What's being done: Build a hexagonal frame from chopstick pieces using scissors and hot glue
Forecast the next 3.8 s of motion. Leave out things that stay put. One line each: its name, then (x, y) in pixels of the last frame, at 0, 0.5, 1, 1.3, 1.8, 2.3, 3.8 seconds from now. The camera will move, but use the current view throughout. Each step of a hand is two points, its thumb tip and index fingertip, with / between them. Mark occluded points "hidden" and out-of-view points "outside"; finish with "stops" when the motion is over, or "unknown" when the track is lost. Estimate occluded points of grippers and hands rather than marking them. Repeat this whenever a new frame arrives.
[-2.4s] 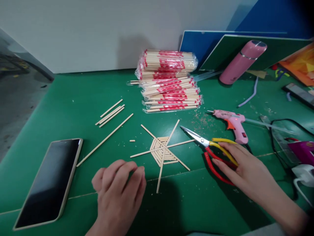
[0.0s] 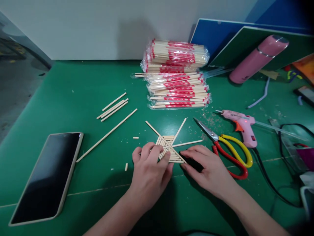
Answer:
left hand: (170, 162)/(171, 156) (169, 159)/(172, 156) (171, 165)/(173, 156) (170, 169)/(176, 161) (170, 169)/(177, 162) (171, 170)/(176, 162) (170, 175)/(175, 165)
right hand: (185, 163)/(179, 155) (187, 162)/(181, 161) (188, 164)/(184, 162) (190, 163)/(185, 164) (188, 163)/(186, 165) (188, 162)/(186, 165) (188, 162)/(184, 163)

